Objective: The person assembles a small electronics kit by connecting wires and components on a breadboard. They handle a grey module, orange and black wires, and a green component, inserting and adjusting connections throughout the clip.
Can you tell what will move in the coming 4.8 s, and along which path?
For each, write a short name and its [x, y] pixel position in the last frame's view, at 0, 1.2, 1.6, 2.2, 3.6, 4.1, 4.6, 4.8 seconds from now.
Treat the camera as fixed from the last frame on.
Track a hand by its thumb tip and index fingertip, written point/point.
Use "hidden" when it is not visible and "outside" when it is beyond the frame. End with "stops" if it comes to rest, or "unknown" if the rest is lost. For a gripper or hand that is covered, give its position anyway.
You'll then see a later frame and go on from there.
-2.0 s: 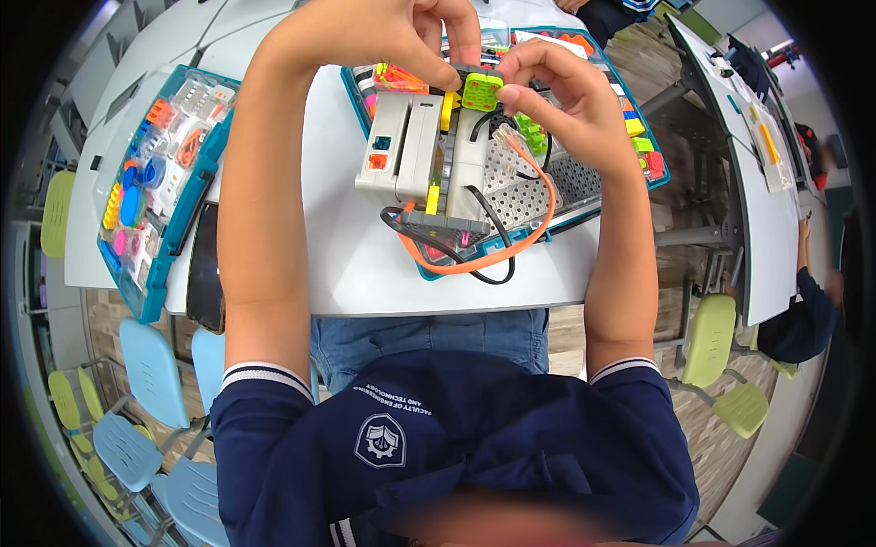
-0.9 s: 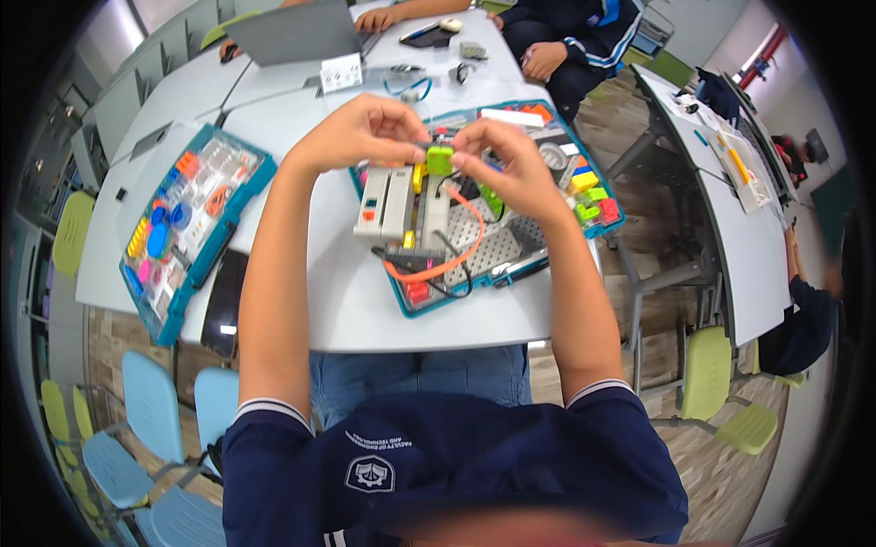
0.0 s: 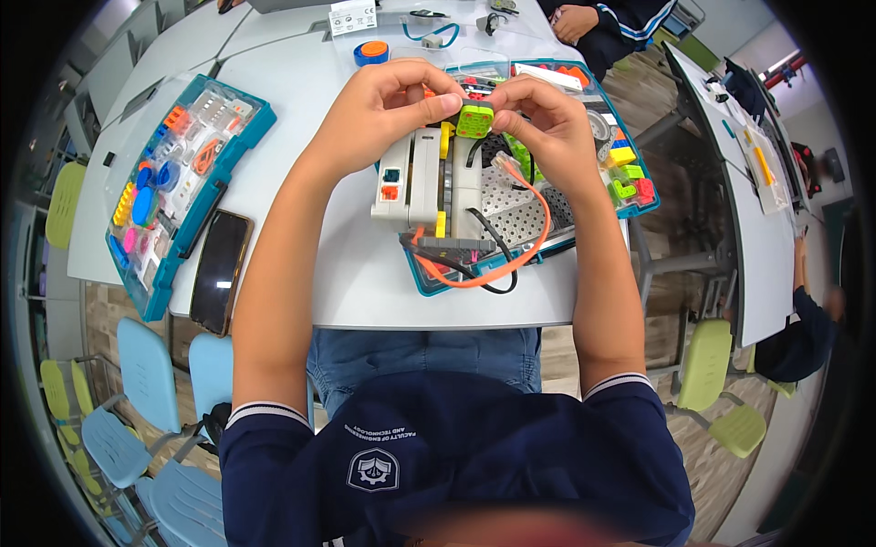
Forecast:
grey module assembly with orange and black wires: [443, 185] [451, 198] [458, 202] [454, 196] [454, 190] [456, 184] stops
left hand: [453, 108]/[455, 107] [462, 113]/[456, 107] [464, 114]/[455, 109] [460, 106]/[453, 103] [455, 108]/[454, 101] [455, 101]/[446, 98] [452, 102]/[434, 95] [454, 107]/[433, 98]

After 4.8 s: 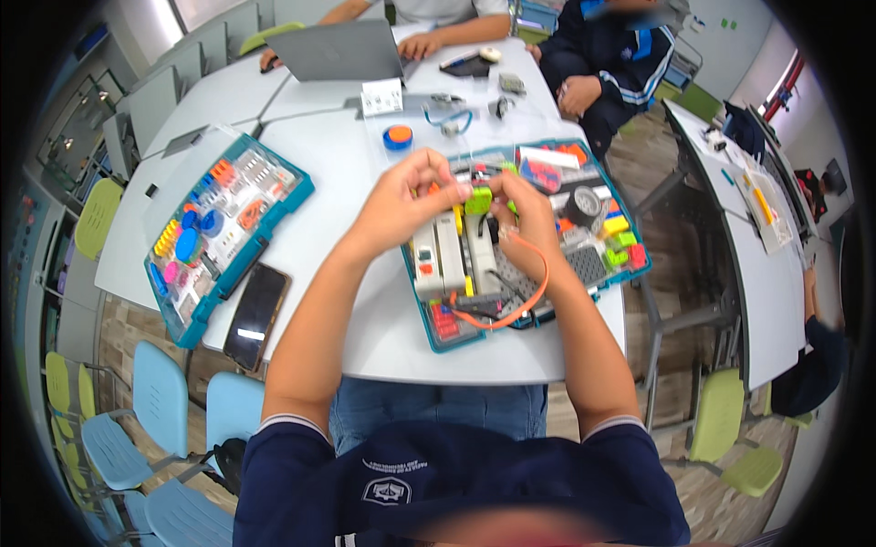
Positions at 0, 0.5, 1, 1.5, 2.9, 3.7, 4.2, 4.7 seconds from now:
grey module assembly with orange and black wires: [463, 257] [458, 252] [465, 249] [465, 250] [482, 255] [480, 266] [477, 260] [476, 256]
small lime green perforated plate: [478, 201] [476, 197] [474, 192] [474, 191] [489, 195] [505, 210] [515, 166] [504, 169]
left hand: [465, 193]/[448, 184] [463, 186]/[439, 180] [460, 185]/[443, 174] [452, 184]/[451, 175] [462, 199]/[463, 187] [452, 210]/[455, 193] [456, 212]/[460, 197] [456, 198]/[467, 187]
right hand: [496, 206]/[491, 192] [491, 202]/[489, 188] [490, 194]/[486, 182] [493, 195]/[487, 183] [469, 211]/[502, 201] [490, 214]/[501, 201] [516, 174]/[505, 152] [502, 176]/[497, 150]

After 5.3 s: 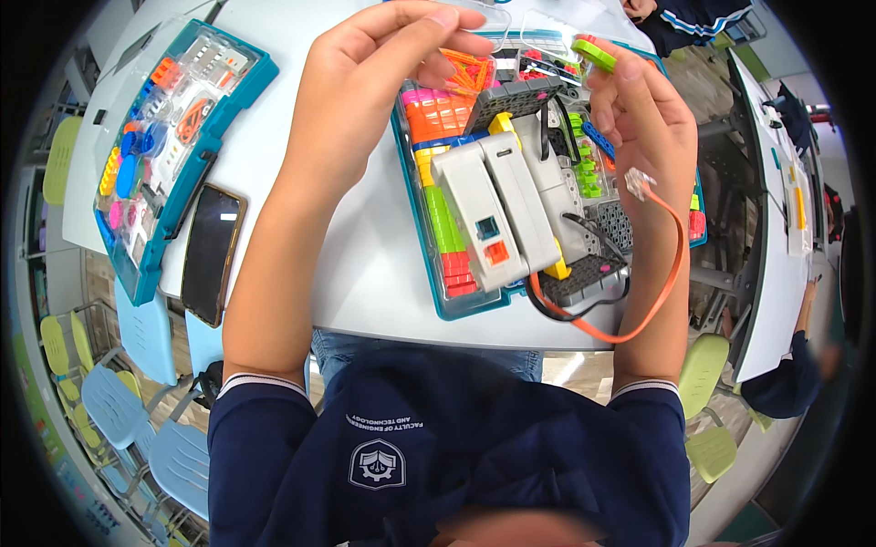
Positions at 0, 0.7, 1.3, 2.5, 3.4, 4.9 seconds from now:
small lime green perforated plate: [595, 55] [494, 12] [475, 13] [474, 25] [481, 43] [473, 36]
left hand: [433, 17]/[463, 23] [461, 24]/[460, 9] [468, 45]/[459, 16] [457, 29]/[451, 8] [471, 41]/[465, 24] [464, 30]/[466, 8]
right hand: [621, 54]/[583, 45] [495, 28]/outside [493, 18]/[493, 3] [493, 22]/[488, 6] [499, 29]/[489, 16] [495, 29]/[479, 12]

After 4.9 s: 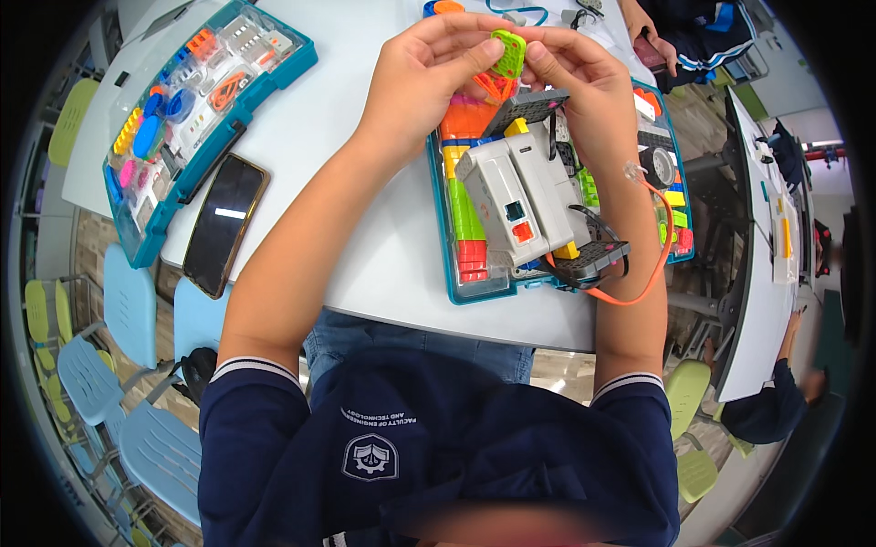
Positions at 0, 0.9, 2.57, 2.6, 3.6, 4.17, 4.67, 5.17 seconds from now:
small lime green perforated plate: [508, 53] hidden [482, 48] [482, 49] [496, 44] [498, 56] stops
left hand: [503, 47]/[504, 29] [452, 9]/outside [483, 48]/[470, 27] [486, 50]/[470, 28] [500, 59]/[492, 26] [494, 52]/[499, 33] [494, 51]/[498, 35] [487, 45]/[492, 35]
right hand: [527, 50]/[514, 34] [532, 52]/[531, 49] [511, 70]/[512, 60] [510, 71]/[512, 61] [520, 55]/[515, 46] [519, 61]/[518, 57] stops

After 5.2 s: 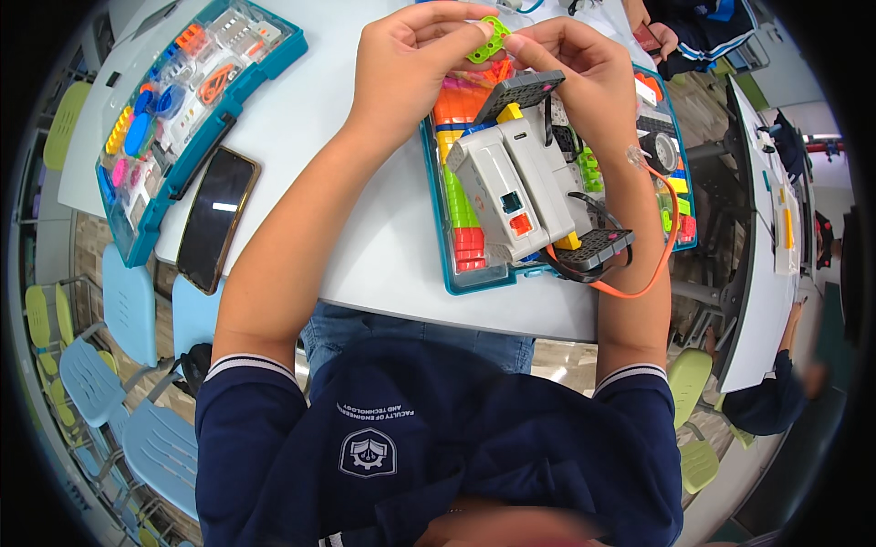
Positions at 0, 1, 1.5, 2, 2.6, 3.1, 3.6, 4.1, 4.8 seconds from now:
small lime green perforated plate: [487, 40] [459, 9] [490, 35] [487, 26] [466, 6] [617, 102] [689, 185] hidden hidden
left hand: [480, 27]/[486, 17] [461, 22]/outside [486, 58]/[490, 24] [472, 46]/[473, 16] [461, 26]/[452, 2] [472, 32]/[470, 16] [472, 30]/[470, 16] [473, 31]/[470, 17] [485, 18]/[497, 40]
right hand: [514, 45]/[509, 38] [515, 49]/[519, 45] [508, 37]/[508, 29] [515, 39]/[518, 41] [493, 41]/[501, 40] [603, 10]/[606, 3] [700, 191]/[703, 180] [689, 193]/[687, 182] [689, 115]/[688, 100]

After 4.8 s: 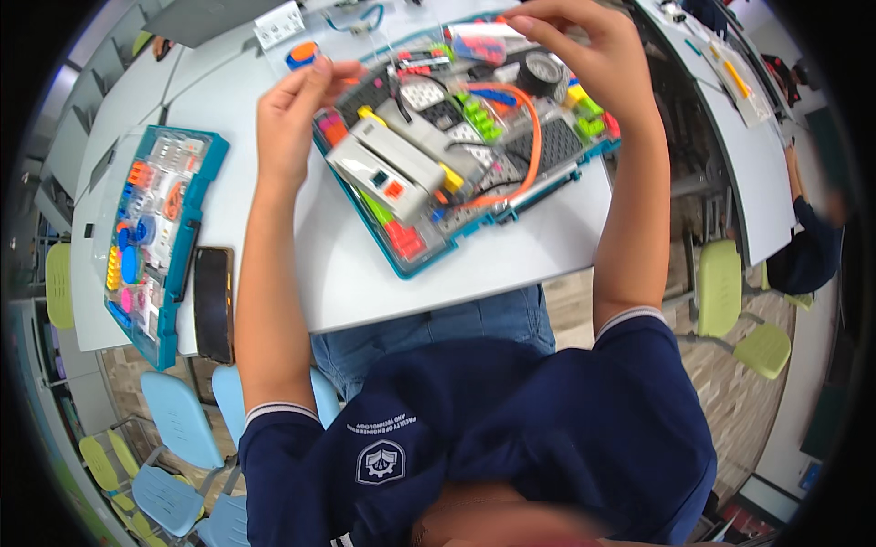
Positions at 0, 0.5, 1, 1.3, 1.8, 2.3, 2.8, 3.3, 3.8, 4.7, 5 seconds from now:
left hand: [325, 60]/[352, 67] [326, 61]/[364, 70] [330, 62]/[368, 73] [319, 66]/[368, 64] [337, 68]/[388, 65] [343, 71]/[398, 68] [360, 87]/[396, 63] [365, 92]/[374, 74] [367, 96]/[374, 83] [362, 105]/[371, 91] [359, 112]/[370, 89]

